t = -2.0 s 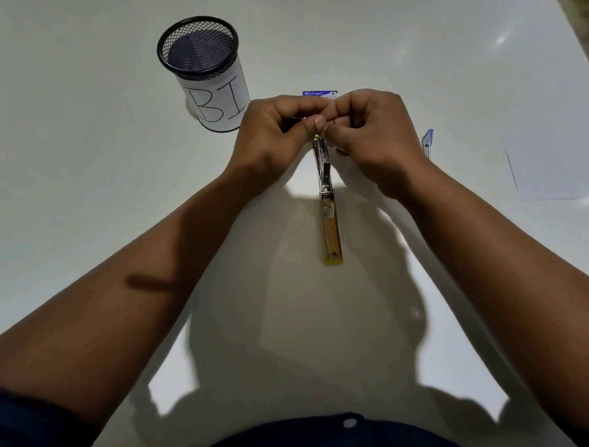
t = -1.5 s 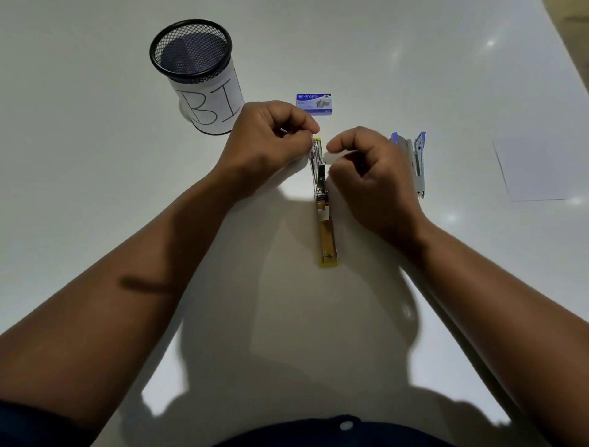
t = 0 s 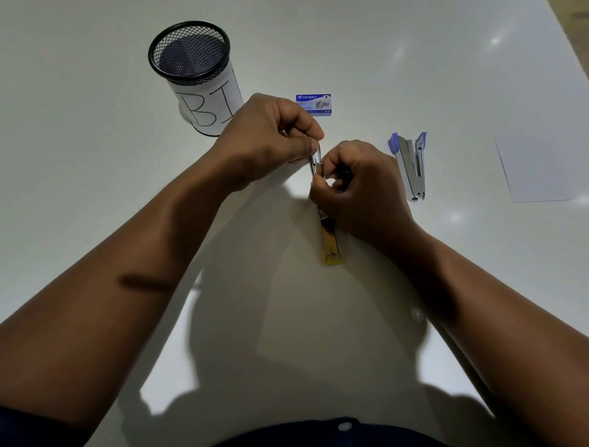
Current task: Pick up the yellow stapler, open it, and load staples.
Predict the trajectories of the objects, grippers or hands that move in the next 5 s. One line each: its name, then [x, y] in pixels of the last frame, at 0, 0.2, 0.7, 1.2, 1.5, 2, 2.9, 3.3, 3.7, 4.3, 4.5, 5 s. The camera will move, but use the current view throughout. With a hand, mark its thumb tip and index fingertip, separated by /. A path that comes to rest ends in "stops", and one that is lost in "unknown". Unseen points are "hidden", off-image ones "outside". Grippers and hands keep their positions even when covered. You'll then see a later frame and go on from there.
yellow stapler: [322, 198] [323, 198] [323, 199] [322, 197] [323, 198] [322, 197] [322, 199] [323, 194] [326, 191] [326, 174] [324, 171] [321, 142]
left hand: [311, 147]/[315, 136] [312, 148]/[318, 137] [310, 160]/[317, 141] [315, 170]/[314, 139] [309, 161]/[311, 144] [300, 150]/[308, 148] [301, 150]/[303, 149] [312, 152]/[308, 145] [308, 141]/[308, 137] [312, 137]/[307, 116] [308, 132]/[304, 111] [309, 129]/[310, 114]
right hand: [323, 177]/[332, 179] [324, 178]/[332, 179] [325, 176]/[333, 179] [328, 177]/[334, 178] [326, 176]/[334, 178] [325, 176]/[333, 178] [324, 172]/[322, 175] [307, 182]/[324, 148] [317, 183]/[325, 142] [323, 174]/[334, 147] [348, 171]/[330, 153] [316, 162]/[331, 143]

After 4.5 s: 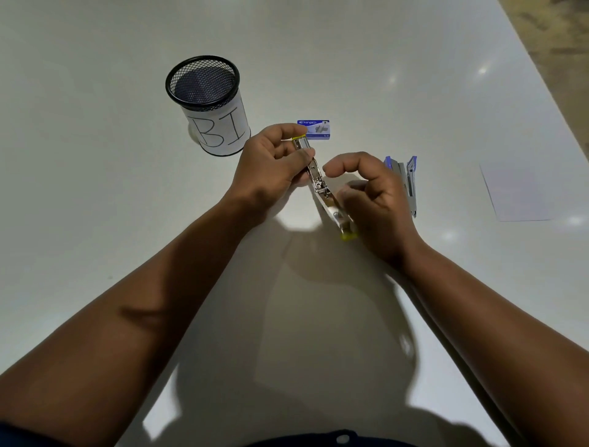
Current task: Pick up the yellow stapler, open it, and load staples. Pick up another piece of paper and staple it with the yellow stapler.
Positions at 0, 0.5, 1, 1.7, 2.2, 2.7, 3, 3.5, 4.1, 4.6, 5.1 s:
yellow stapler: [323, 190] [320, 163] [332, 162] [325, 169] [311, 180] [310, 185] [311, 183] [311, 184] [344, 181] [536, 185] [550, 199]
small white piece of paper: [516, 192] [516, 192] [516, 192] [516, 192] [516, 192] [516, 192] [516, 192] [516, 192] [516, 192] [516, 192] [517, 204]
left hand: [309, 154]/[304, 135] [309, 151]/[310, 138] [301, 150]/[305, 146] [315, 143]/[323, 147] [297, 132]/[304, 159] [302, 129]/[307, 157] [295, 128]/[305, 159] [293, 145]/[308, 162] [312, 155]/[311, 177] [485, 184]/[475, 156] [515, 208]/[492, 164]
right hand: [345, 191]/[329, 174] [315, 181]/[329, 165] [333, 166]/[338, 135] [314, 179]/[324, 145] [297, 188]/[320, 183] [298, 189]/[321, 195] [297, 190]/[320, 191] [300, 192]/[321, 184] [345, 195]/[348, 175] [527, 199]/[539, 199] [526, 204]/[542, 210]

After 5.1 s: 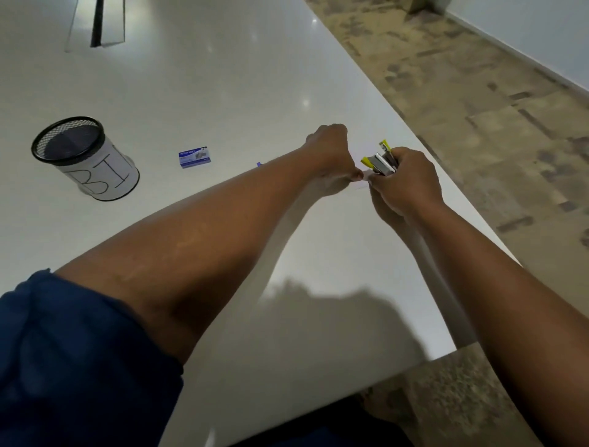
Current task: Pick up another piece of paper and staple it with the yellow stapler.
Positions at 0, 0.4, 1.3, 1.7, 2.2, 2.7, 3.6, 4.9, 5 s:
yellow stapler: [382, 162] [380, 162] [223, 179] [256, 146] [264, 134] [263, 133] [249, 152] [249, 146] [246, 148]
small white piece of paper: [363, 172] [360, 156] [184, 174] [174, 158] [187, 174] [167, 171] [178, 196] stops
left hand: [363, 176]/[342, 148] [360, 170]/[352, 150] [195, 157]/[183, 153] [182, 163]/[155, 141] [169, 158]/[193, 156] [188, 171]/[164, 158] [193, 162]/[198, 151] [199, 165]/[197, 159] [203, 165]/[201, 162]
right hand: [369, 171]/[381, 172] [363, 173]/[370, 170] [192, 197]/[207, 186] [223, 176]/[233, 163] [230, 160]/[229, 155] [219, 154]/[217, 160] [215, 181]/[224, 191] [212, 174]/[221, 176] [211, 173]/[221, 177]

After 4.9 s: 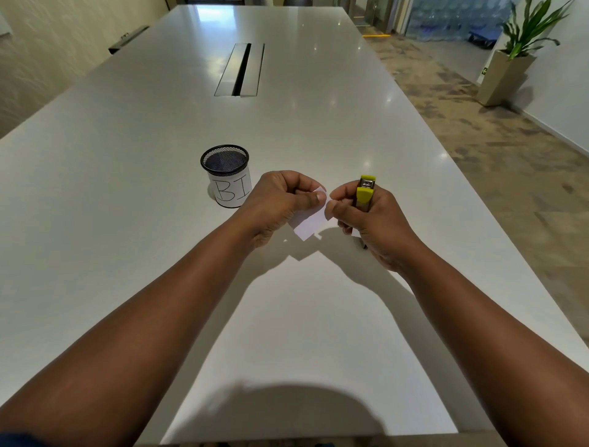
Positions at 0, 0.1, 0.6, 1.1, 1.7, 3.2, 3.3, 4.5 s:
yellow stapler: [365, 194] [363, 194] [369, 197] [379, 197] [371, 203] [320, 239] [319, 240] [309, 233]
small white piece of paper: [311, 218] [312, 219] [318, 222] [324, 213] [316, 204] [316, 208] [308, 202] [295, 183]
left hand: [325, 198]/[324, 194] [328, 199]/[326, 196] [329, 192]/[311, 208] [322, 200]/[294, 217] [305, 202]/[300, 193] [300, 211]/[305, 197] [292, 205]/[297, 189] [269, 184]/[283, 170]
right hand: [331, 207]/[335, 210] [331, 206]/[335, 211] [334, 209]/[339, 214] [340, 207]/[343, 208] [340, 197]/[345, 202] [311, 212]/[308, 211] [307, 217]/[309, 213] [304, 200]/[311, 162]

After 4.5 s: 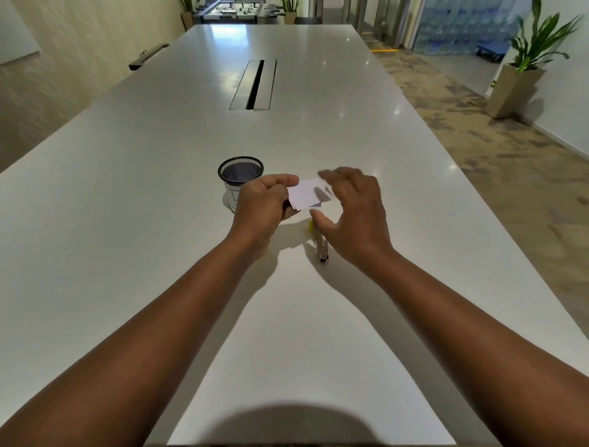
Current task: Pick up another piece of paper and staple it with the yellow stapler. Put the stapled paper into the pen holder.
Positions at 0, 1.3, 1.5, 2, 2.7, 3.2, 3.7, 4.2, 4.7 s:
small white piece of paper: [308, 194] [336, 126] [339, 126] [334, 136] [327, 148] [325, 150] [313, 175] [268, 158] [242, 170]
left hand: [283, 195]/[297, 181] [332, 129]/[324, 110] [334, 129]/[324, 112] [337, 140]/[319, 120] [327, 139]/[313, 131] [321, 155]/[310, 137] [296, 195]/[292, 186] [277, 226]/[286, 231] [277, 226]/[285, 218]
right hand: [317, 210]/[324, 174] [350, 141]/[343, 140] [350, 143]/[344, 144] [347, 152]/[342, 154] [340, 159]/[335, 164] [339, 160]/[334, 165] [335, 171]/[332, 173] [289, 152]/[278, 151] [263, 162]/[254, 167]

